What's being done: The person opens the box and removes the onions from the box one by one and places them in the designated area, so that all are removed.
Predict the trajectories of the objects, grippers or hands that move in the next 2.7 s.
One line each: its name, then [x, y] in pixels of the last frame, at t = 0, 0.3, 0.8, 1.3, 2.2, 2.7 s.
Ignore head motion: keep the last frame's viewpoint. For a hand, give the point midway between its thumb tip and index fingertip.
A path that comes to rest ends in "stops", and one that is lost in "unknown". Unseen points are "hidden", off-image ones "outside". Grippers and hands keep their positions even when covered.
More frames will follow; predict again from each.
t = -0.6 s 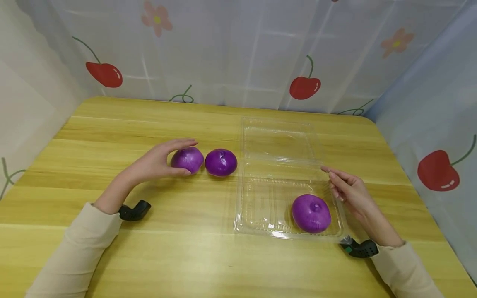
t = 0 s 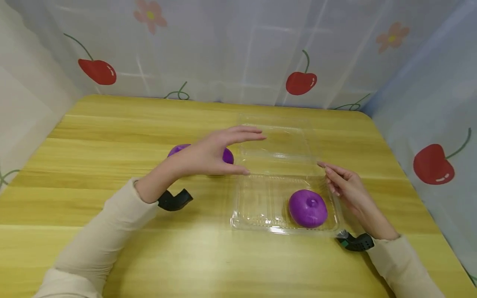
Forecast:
left hand: [259, 157] [291, 184] [302, 205] [305, 209] [311, 215] [312, 214]

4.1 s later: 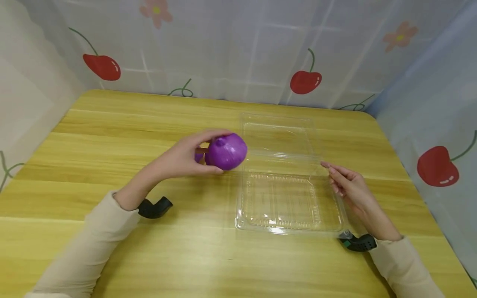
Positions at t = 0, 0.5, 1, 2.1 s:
large purple onion: [227, 151] [172, 137] [158, 143] [156, 151]
left hand: [229, 154] [174, 138] [159, 145] [159, 153]

